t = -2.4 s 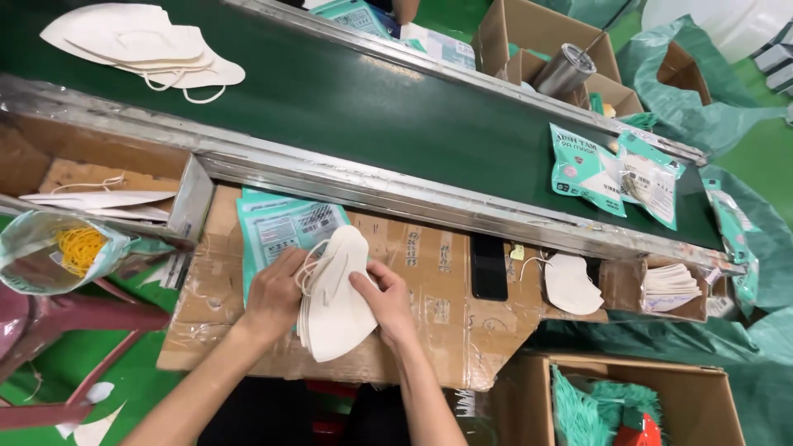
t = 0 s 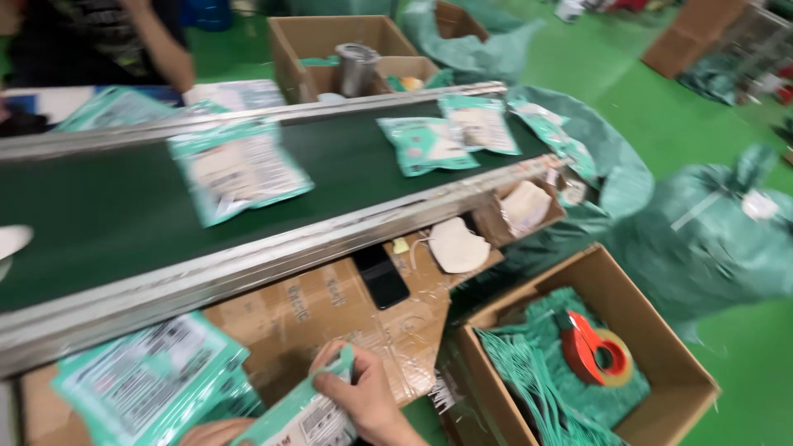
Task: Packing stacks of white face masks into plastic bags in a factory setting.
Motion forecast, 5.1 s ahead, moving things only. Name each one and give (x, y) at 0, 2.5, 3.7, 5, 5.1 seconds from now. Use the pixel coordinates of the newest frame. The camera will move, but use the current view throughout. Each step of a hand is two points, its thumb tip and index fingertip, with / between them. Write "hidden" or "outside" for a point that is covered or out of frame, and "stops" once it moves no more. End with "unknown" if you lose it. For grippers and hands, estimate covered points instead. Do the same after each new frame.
teal printed plastic bag: (304, 413) (371, 148) stops
left hand: (255, 442)/(257, 424) (341, 406)/(346, 394) (331, 400)/(336, 394) stops
right hand: (313, 383)/(318, 379) (302, 331)/(290, 328) (319, 326)/(302, 317) stops

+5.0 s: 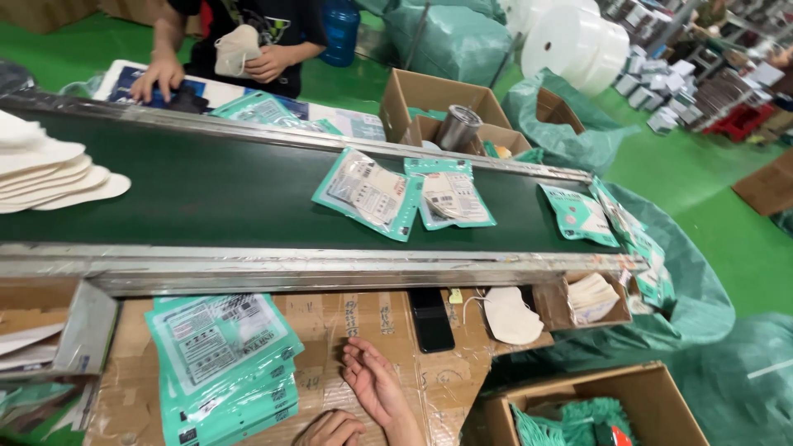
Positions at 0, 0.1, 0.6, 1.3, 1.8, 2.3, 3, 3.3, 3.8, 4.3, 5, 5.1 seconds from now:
stack of white face masks: (50, 167) (50, 167) (50, 167) (363, 323) (377, 385) (373, 381) (281, 374) (275, 380) (313, 403) (308, 337) (317, 395) (327, 405)
teal printed plastic bag: (223, 341) (223, 341) (223, 341) (223, 341) (223, 341) (223, 341) (211, 330) (214, 335) (283, 336) (298, 333) (329, 396) (337, 414)
left hand: (351, 432)/(357, 429) (352, 431)/(358, 429) (327, 352)/(331, 328) (371, 341)/(389, 319) (381, 419)/(353, 333) (376, 405)/(361, 349) (238, 378)/(246, 357) (238, 366)/(237, 361) (256, 396)/(227, 371) (309, 406)/(309, 387) (283, 416)/(276, 398) (277, 420)/(271, 401)
right hand: (365, 354)/(352, 339) (366, 354)/(353, 340) (368, 351)/(354, 338) (395, 361)/(410, 312) (387, 403)/(412, 343) (373, 411)/(391, 363) (313, 346)/(307, 333) (292, 356)/(292, 350) (332, 359)/(336, 349) (335, 382)/(327, 372) (379, 382)/(384, 355) (388, 380)/(388, 362)

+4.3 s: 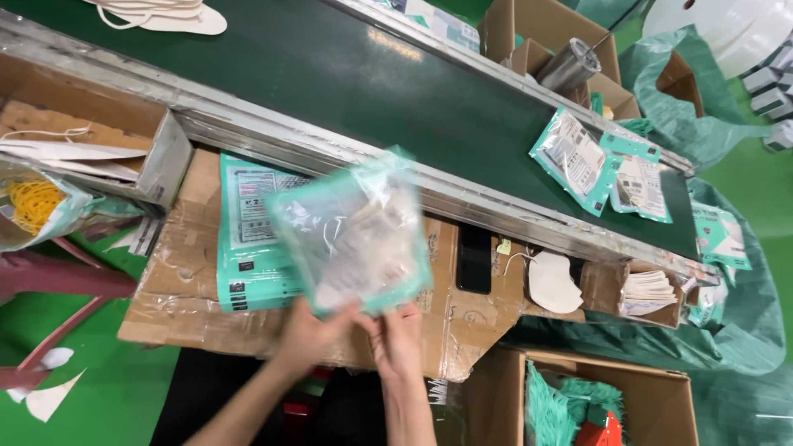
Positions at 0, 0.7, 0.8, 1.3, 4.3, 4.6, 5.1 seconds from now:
stack of white face masks: (369, 242) (380, 296) (385, 309) hidden hidden hidden hidden
teal printed plastic bag: (353, 235) (378, 302) (379, 320) (404, 341) (577, 162) stops
stack of white face masks: (161, 15) (161, 15) (161, 15) hidden hidden (433, 306) (427, 265)
teal printed plastic bag: (258, 208) (258, 208) (258, 208) (258, 208) (258, 208) (258, 208) (309, 180)
left hand: (352, 305)/(355, 288) (346, 308)/(343, 289) (335, 309)/(333, 290) (389, 318)/(403, 298) (379, 350)/(403, 298) (395, 317)/(391, 272) (298, 247)/(308, 229)
right hand: (381, 292)/(373, 280) (430, 306)/(443, 283) (435, 307)/(438, 290) (412, 329)/(415, 328) (356, 358)/(407, 323) (414, 319)/(434, 288) (438, 281)/(443, 269)

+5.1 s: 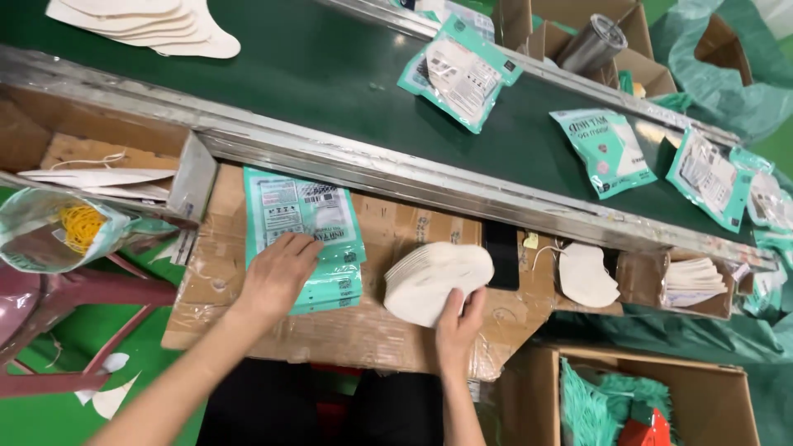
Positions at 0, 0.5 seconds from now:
stack of white face masks: (436, 282) (337, 272)
right hand: (454, 289)/(459, 276) (362, 256)/(366, 245)

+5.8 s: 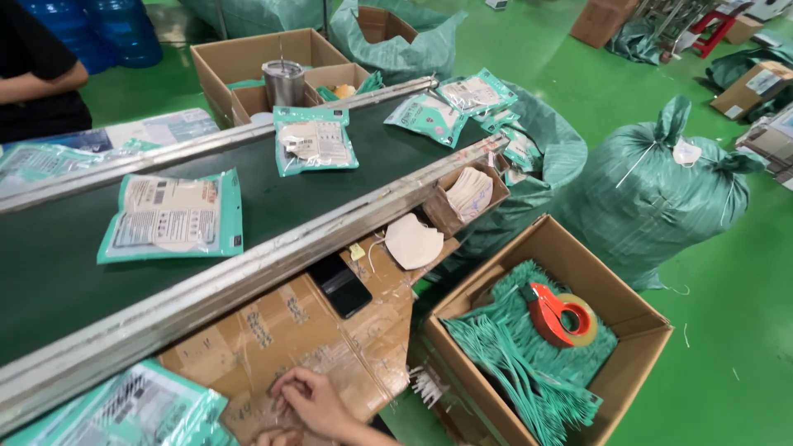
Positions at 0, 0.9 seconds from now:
left hand: (302, 430)/(298, 420) outside
right hand: (283, 388)/(275, 390) (287, 371)/(276, 365)

